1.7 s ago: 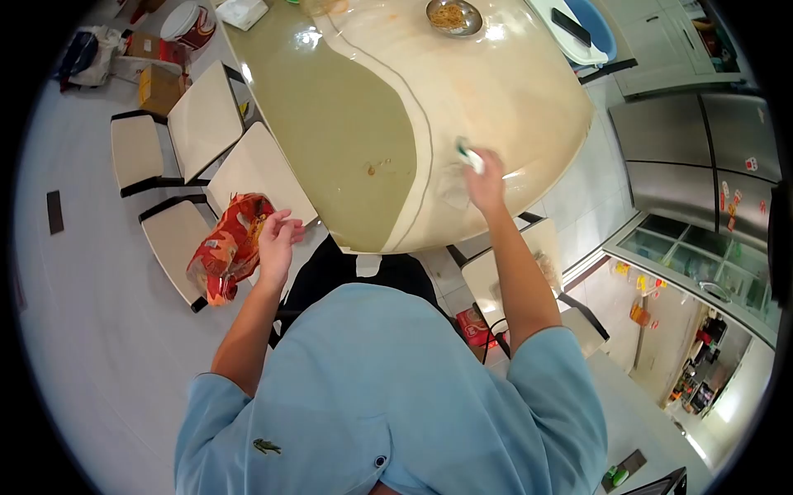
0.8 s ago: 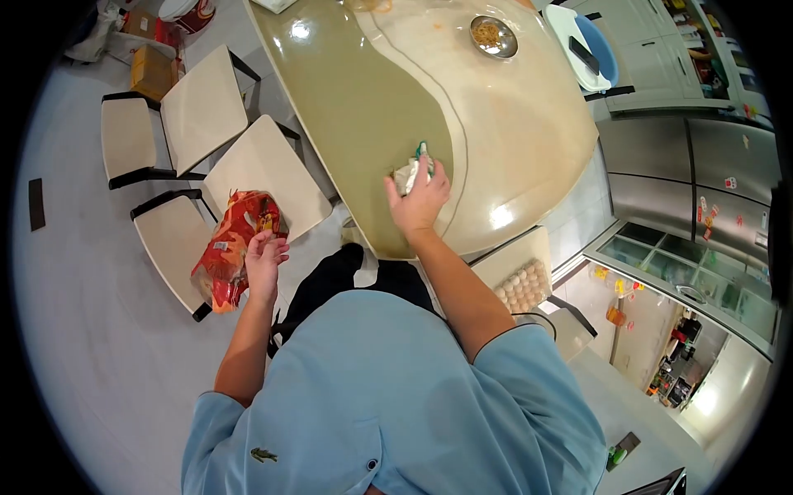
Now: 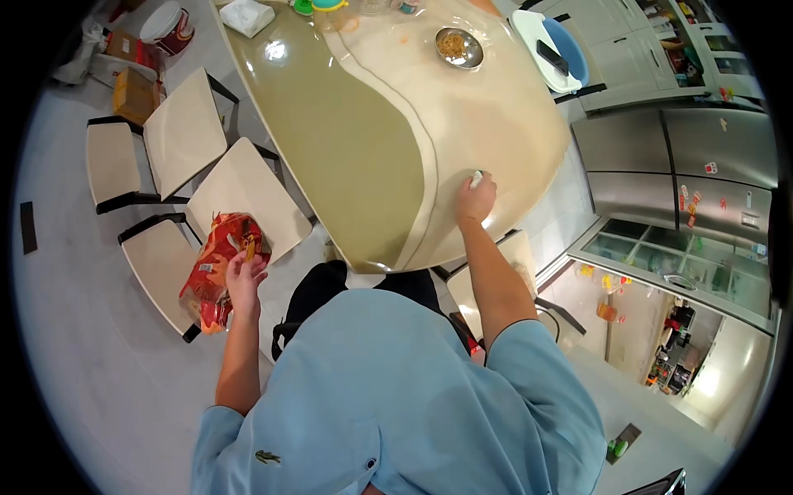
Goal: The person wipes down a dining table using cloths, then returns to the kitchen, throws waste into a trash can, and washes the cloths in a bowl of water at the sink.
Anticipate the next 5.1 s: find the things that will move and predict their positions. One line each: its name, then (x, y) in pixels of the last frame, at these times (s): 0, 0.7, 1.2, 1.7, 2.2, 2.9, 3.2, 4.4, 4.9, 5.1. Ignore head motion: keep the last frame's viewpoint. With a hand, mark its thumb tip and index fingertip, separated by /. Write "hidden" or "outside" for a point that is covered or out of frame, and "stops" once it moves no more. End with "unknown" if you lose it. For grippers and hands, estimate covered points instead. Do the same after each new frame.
white cloth with green trim: (477, 181) (454, 163) (456, 191) (566, 138) (675, 185) (671, 288) (656, 338) (629, 422) (623, 434) (617, 439)
left hand: (249, 259)/(247, 251) (371, 273)/(356, 268) (377, 260)/(364, 254) (453, 198)/(439, 191) (613, 126)/(607, 119) (657, 207)/(654, 206) (657, 289)/(656, 290) (640, 389)/(639, 388) (631, 399)/(630, 399) (623, 424)/(622, 424)
right hand: (466, 177)/(478, 172) (456, 171)/(454, 161) (460, 204)/(457, 196) (569, 122)/(561, 125) (679, 179)/(676, 175) (673, 293)/(673, 288) (656, 344)/(657, 340) (628, 426)/(630, 422) (621, 438)/(623, 435) (615, 442)/(617, 440)

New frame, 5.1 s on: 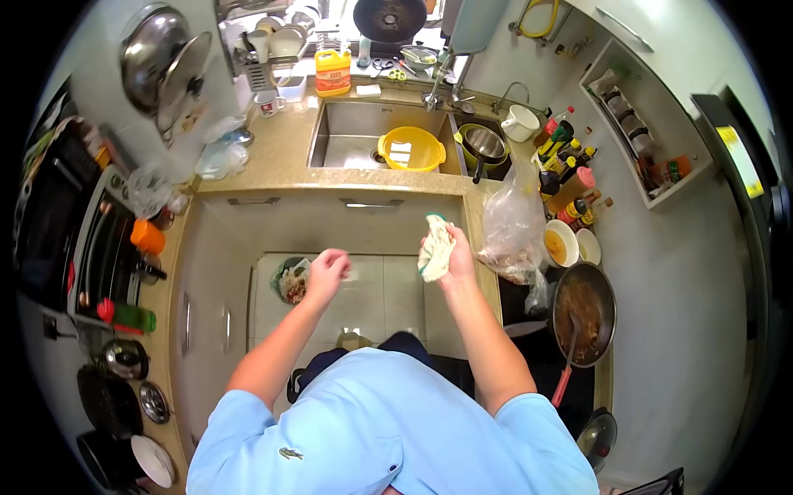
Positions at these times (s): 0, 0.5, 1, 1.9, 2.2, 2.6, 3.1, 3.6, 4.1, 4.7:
white cloth with green trim: (435, 247) (415, 147) (410, 144) (406, 140) (410, 154) (415, 144) (419, 146) (411, 104) (416, 127) (423, 123)
crumpled white tissue: hidden hidden hidden (369, 198) (361, 193) (352, 187) stops
left hand: (344, 257)/(347, 257) (409, 131)/(419, 136) (402, 133)/(401, 139) (417, 148)/(416, 148) (405, 148)/(402, 152) (409, 134)/(406, 137) (414, 153)/(410, 154) (407, 96)/(406, 98) (418, 110)/(422, 114) (430, 115)/(428, 116)
right hand: (448, 225)/(436, 228) (425, 133)/(416, 133) (423, 139)/(424, 141) (387, 162)/(389, 162) (423, 159)/(425, 161) (427, 151)/(427, 156) (430, 140)/(433, 137) (464, 102)/(466, 100) (422, 115)/(414, 116) (430, 118)/(431, 122)

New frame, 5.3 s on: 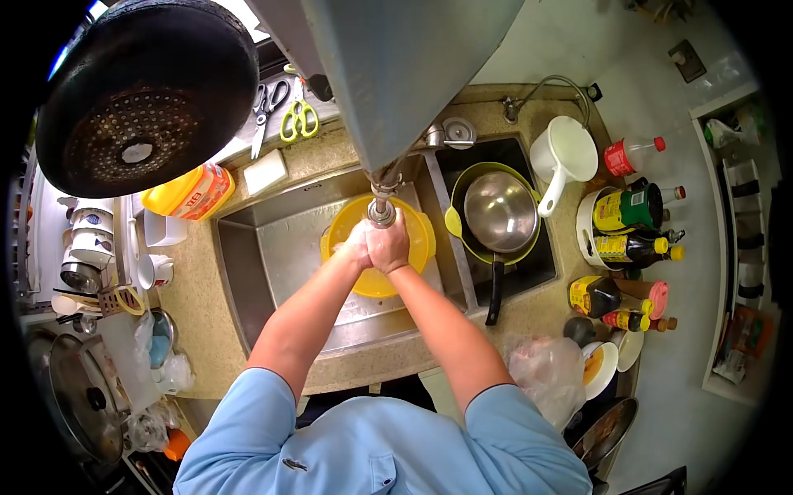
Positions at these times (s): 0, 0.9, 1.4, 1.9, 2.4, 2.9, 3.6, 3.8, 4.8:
white cloth with green trim: (368, 244) (346, 270) (301, 337) (271, 324) (283, 312) (334, 309) (344, 313) (348, 312) (264, 330)
left hand: (384, 211)/(390, 215) (325, 244)/(354, 249) (298, 314)/(313, 305) (278, 305)/(261, 307) (250, 302)/(248, 300) (206, 317)/(182, 321) (227, 256)/(200, 244) (211, 244)/(189, 235) (267, 291)/(281, 276)
right hand: (366, 227)/(377, 213) (420, 171)/(431, 177) (290, 340)/(282, 333) (265, 341)/(265, 336) (292, 319)/(297, 306) (335, 319)/(342, 308) (336, 322)/(345, 310) (340, 321)/(348, 307) (254, 329)/(259, 314)

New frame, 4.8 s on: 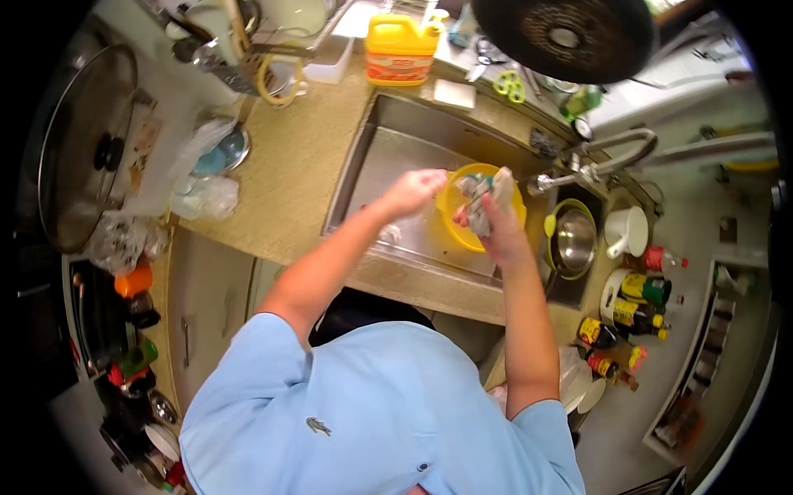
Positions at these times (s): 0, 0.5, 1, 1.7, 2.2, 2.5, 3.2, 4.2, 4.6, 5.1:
white cloth with green trim: (478, 202) (473, 228) (513, 425) outside outside outside outside outside outside outside
plain beige cloth: (498, 196) (516, 310) (519, 398) outside outside outside outside outside outside outside
left hand: (442, 179)/(446, 176) (475, 212)/(477, 219) (532, 424)/(526, 410) outside outside outside outside outside outside outside
right hand: (484, 195)/(469, 188) (461, 231)/(477, 217) (526, 441)/(538, 427) outside outside outside outside outside outside outside

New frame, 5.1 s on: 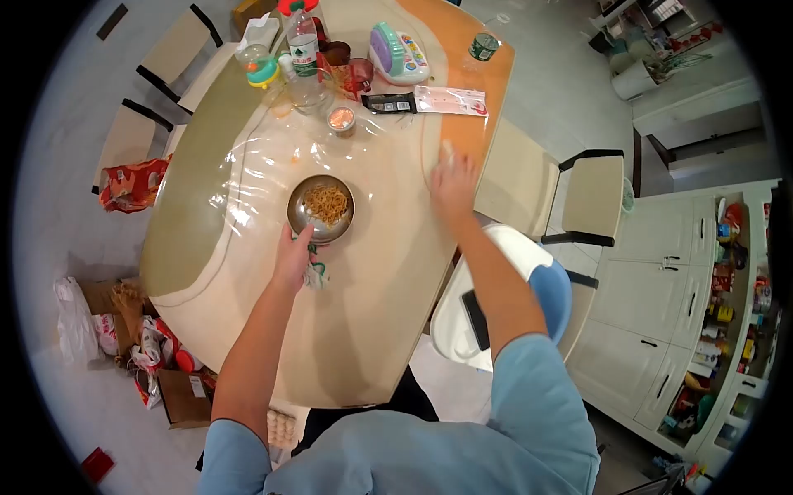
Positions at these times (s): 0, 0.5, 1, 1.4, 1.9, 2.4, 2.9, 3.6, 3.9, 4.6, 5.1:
white cloth with green trim: (315, 269) (283, 294) (283, 312) (286, 334) (340, 294) (327, 331) (323, 353) (274, 357) (265, 368) (268, 379) (251, 399)
plain beige cloth: (446, 158) (404, 134) (399, 164) (403, 166) (403, 166) (403, 166) (403, 166) (403, 166) (403, 166) (354, 201) (258, 306)
steel bowl of noodles: (321, 208) (282, 235) (278, 253) (278, 254) (278, 254) (278, 254) (278, 254) (289, 229) (402, 110) (414, 96) (414, 96)
black plastic wrapper: (389, 103) (389, 103) (389, 103) (394, 104) (333, 240) (320, 273) (302, 297) (244, 315) (236, 328) (237, 339) (215, 361)
left hand: (311, 224)/(306, 216) (274, 261)/(272, 249) (272, 277)/(266, 265) (281, 305)/(270, 298) (355, 258)/(346, 244) (325, 286)/(332, 279) (309, 307)/(321, 311) (253, 319)/(260, 324) (244, 333)/(250, 337) (244, 341)/(251, 348) (223, 365)/(231, 370)
right hand: (437, 169)/(445, 148) (398, 145)/(398, 121) (388, 131)/(391, 111) (401, 108)/(399, 109) (347, 241)/(335, 244) (358, 249)/(347, 251) (316, 311)/(314, 305) (316, 215)/(323, 224) (425, 121)/(418, 130) (348, 196)/(343, 172) (263, 314)/(247, 307)

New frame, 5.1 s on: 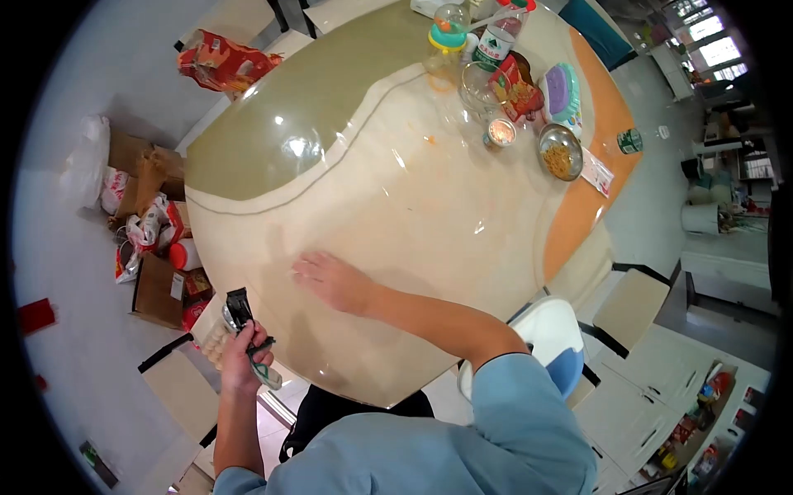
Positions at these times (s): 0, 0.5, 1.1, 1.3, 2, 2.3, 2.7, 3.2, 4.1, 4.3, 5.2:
white cloth with green trim: (266, 372) (241, 346) (242, 348) (242, 350) (240, 349) (235, 343) (231, 361) (288, 420) outside outside outside
plain beige cloth: (310, 270) (305, 271) (329, 317) (371, 345) (450, 148) (281, 212) (327, 70) (309, 329) (268, 279) (298, 344) (405, 362)
black plastic wrapper: (239, 312) (224, 276) (231, 277) (229, 278) (225, 284) (216, 286) (208, 314) (255, 365) (321, 472) (321, 467) (320, 485)
left hand: (248, 322)/(255, 331) (231, 286)/(238, 296) (237, 290)/(243, 298) (236, 291)/(243, 300) (229, 293)/(236, 304) (223, 295)/(229, 302) (215, 318)/(222, 327) (265, 373)/(275, 381) (332, 474)/(341, 478) (332, 471)/(341, 475) (332, 488)/(341, 493)
right hand: (317, 285)/(303, 269) (306, 281)/(299, 267) (328, 344)/(327, 326) (366, 373)/(366, 358) (430, 158)/(442, 137) (274, 216)/(277, 213) (317, 76)/(314, 63) (317, 330)/(290, 329) (274, 288)/(256, 286) (319, 356)/(300, 364) (385, 410)/(397, 384)

